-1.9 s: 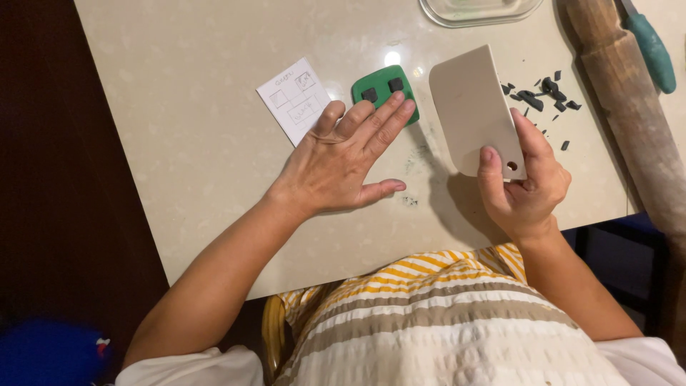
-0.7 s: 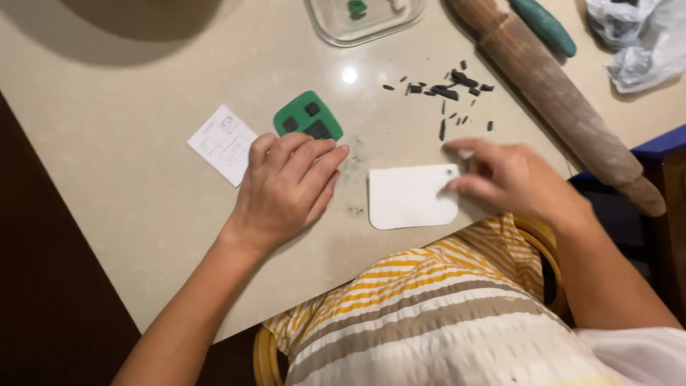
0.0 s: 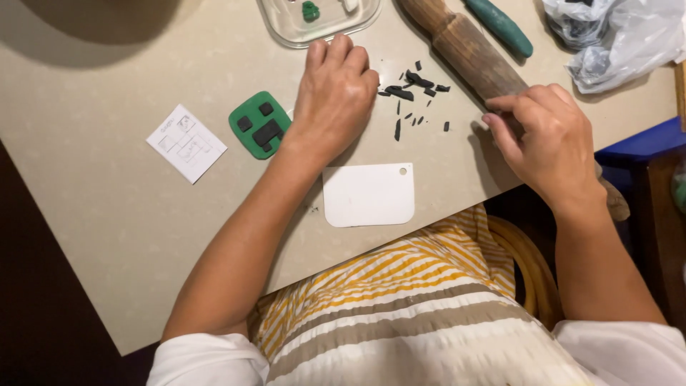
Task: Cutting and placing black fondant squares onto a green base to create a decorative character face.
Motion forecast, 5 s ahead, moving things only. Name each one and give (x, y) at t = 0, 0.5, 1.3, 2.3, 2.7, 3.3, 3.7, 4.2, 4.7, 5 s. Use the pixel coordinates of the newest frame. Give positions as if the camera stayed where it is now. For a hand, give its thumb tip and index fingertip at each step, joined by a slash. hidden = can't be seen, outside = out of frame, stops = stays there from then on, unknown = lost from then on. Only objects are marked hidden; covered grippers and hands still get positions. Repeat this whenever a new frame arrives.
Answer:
white plastic scraper: (369, 194) (369, 194) (369, 194) (363, 185) (363, 183) (428, 119) (555, 97) (523, 123) (510, 129) (497, 128)
black fondant piece: hidden (427, 147) (396, 178) (333, 179) (300, 205) hidden hidden hidden hidden hidden
left hand: (369, 84)/(366, 84) (422, 152)/(423, 149) (385, 192)/(395, 180) (329, 193)/(327, 177) (286, 226)/(287, 205) (317, 240)/(308, 205) (336, 180)/(342, 169) (403, 86)/(404, 72) (379, 113)/(379, 99) (396, 97)/(399, 92)
right hand: (492, 118)/(499, 110) (438, 162)/(435, 136) (396, 183)/(395, 168) (385, 197)/(383, 156) (382, 205)/(379, 149) (451, 126)/(459, 101) (578, 99)/(592, 88) (547, 128)/(565, 113) (528, 134)/(547, 117) (511, 138)/(536, 110)

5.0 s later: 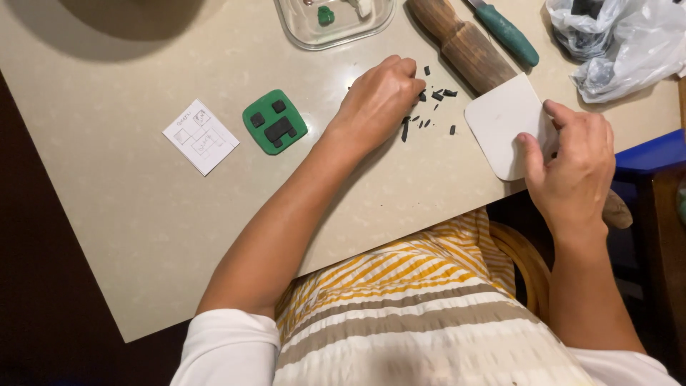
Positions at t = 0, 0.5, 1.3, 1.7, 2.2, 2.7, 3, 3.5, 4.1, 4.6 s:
white plastic scraper: (510, 127) (472, 137) (466, 142) stops
wooden rolling pin: (493, 70) (493, 70) (493, 70) (493, 70) (493, 70) (493, 70) (493, 70) (497, 88) (493, 96) (406, 152)
black fondant piece: hidden hidden (419, 85) (378, 113) (356, 99) hidden hidden hidden hidden (346, 176)
left hand: (408, 96)/(411, 91) (426, 68)/(429, 64) (409, 90)/(419, 68) (355, 83)/(397, 99) (357, 95)/(377, 96) (350, 112)/(374, 109) (359, 129)/(372, 130) (383, 170)/(383, 154) (371, 224)/(368, 177) (312, 195)/(312, 169)
right hand: (524, 139)/(551, 110) (471, 99)/(474, 65) (428, 77)/(423, 82) (393, 164)/(375, 119) (506, 117)/(500, 117) (572, 123)/(563, 118) (558, 120)/(558, 114) (504, 121)/(542, 80) (521, 148)/(558, 105) (455, 172)/(459, 125)

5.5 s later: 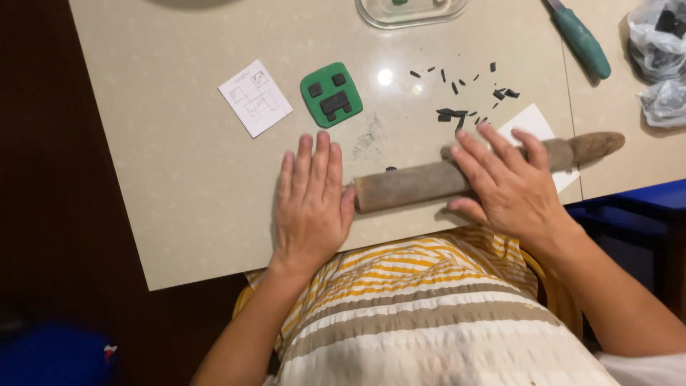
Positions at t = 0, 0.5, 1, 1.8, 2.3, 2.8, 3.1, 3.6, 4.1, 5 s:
white plastic scraper: (533, 129) (533, 129) (533, 129) (533, 129) (546, 147) (556, 144) (549, 143) stops
wooden rolling pin: (456, 175) (462, 172) (576, 83) (603, 105) (615, 114) stops
teal-handled knife: (572, 30) (572, 30) (572, 30) (572, 30) (572, 30) (572, 30) (572, 30) (591, 35) (661, 82) (436, 196)
left hand: (350, 187)/(331, 139) (336, 177)/(307, 130) (392, 187)/(391, 162) (393, 178)/(392, 171) (389, 175)/(393, 154) (377, 182)/(380, 150) (393, 219)/(381, 163) (376, 207)/(378, 167) (376, 213)/(378, 172) (385, 196)/(383, 168)
right hand: (448, 204)/(454, 147) (457, 185)/(458, 140) (556, 123)/(593, 77) (587, 140)/(623, 110) (508, 183)/(560, 123) (547, 151)/(588, 108) (544, 149)/(588, 92) (601, 45)/(603, 25) (607, 125)/(627, 85) (442, 219)/(435, 183)

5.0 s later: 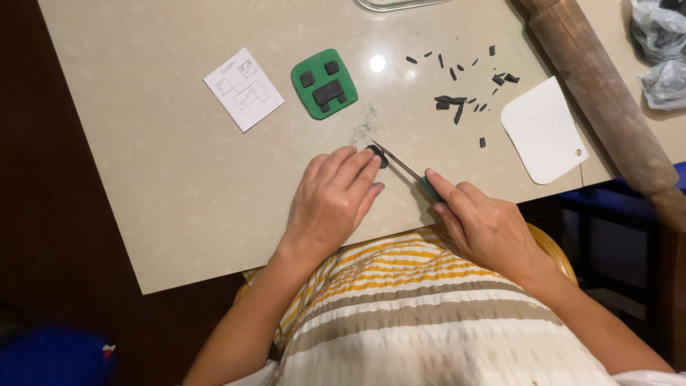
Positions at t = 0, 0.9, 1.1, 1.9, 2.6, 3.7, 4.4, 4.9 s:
teal-handled knife: (424, 184) (417, 185) (431, 186) (523, 186) (427, 191) (421, 202) (470, 179) (470, 190)
black fondant piece: (378, 157) (375, 158) (376, 165) (380, 168) (377, 170) (379, 174) stops
left hand: (378, 189)/(375, 160) (382, 200)/(380, 168) (377, 196)/(378, 170) (364, 167)/(367, 166) (362, 204)/(373, 183) (378, 219)/(383, 184) (403, 171)/(424, 145) (375, 188)/(372, 174)
right hand: (436, 210)/(428, 174) (431, 217)/(419, 180) (450, 212)/(439, 175) (522, 212)/(520, 177) (446, 211)/(442, 179) (447, 220)/(435, 189) (494, 197)/(480, 168) (493, 209)/(488, 178)

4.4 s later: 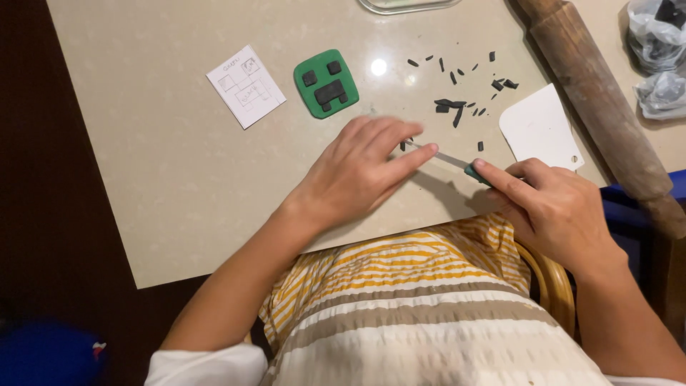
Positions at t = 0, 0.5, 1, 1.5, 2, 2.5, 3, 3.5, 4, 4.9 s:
teal-handled knife: (473, 169) (474, 184) (441, 194) (435, 195) (437, 195) (467, 177) (491, 166) (499, 163) (432, 192) (428, 195)
small black fondant scrap: hidden hidden hidden hidden hidden hidden (439, 128) (414, 133) (389, 138) (389, 138)
left hand: (403, 168)/(424, 142) (374, 185)/(372, 171) (382, 205)/(379, 174) (383, 209)/(384, 177) (382, 211)/(385, 178) (369, 188)/(388, 167) (377, 185)/(368, 164) (407, 116)/(413, 109) (381, 175)/(374, 164) (383, 170)/(376, 161)
right hand: (492, 196)/(479, 167) (491, 208)/(486, 177) (454, 217)/(450, 187) (453, 222)/(442, 191) (458, 220)/(443, 190) (485, 196)/(475, 170) (506, 189)/(505, 161) (507, 192)/(509, 163) (449, 223)/(437, 186) (447, 234)/(433, 194)

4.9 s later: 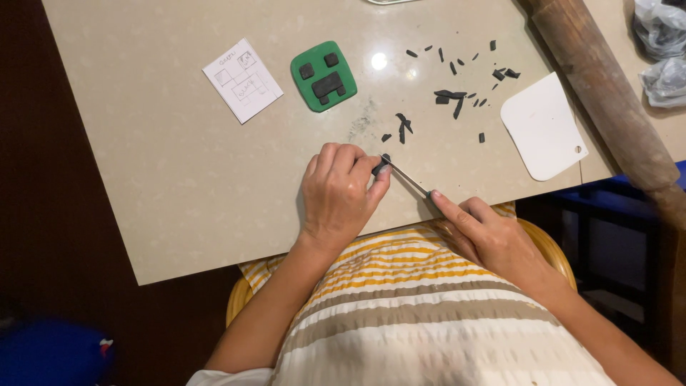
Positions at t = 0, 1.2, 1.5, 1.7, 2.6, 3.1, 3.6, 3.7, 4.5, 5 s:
teal-handled knife: (430, 196) (476, 159) (529, 166) (497, 184) (437, 195) (428, 204) (443, 191) (437, 196) (430, 190) (445, 179)
left hand: (384, 172)/(377, 163) (408, 160)/(418, 128) (421, 118)/(427, 108) (393, 152)/(395, 128) (389, 175)/(382, 168) (389, 175)/(382, 168) (386, 178)/(386, 167) (386, 178)/(386, 167) (377, 176)/(368, 168) (388, 178)/(373, 164)
right hand: (450, 235)/(435, 195) (495, 179)/(493, 154) (544, 186)/(543, 161) (507, 207)/(511, 176) (447, 225)/(440, 190) (445, 226)/(439, 190) (457, 216)/(451, 181) (451, 222)/(444, 186) (445, 215)/(436, 181) (456, 205)/(450, 170)

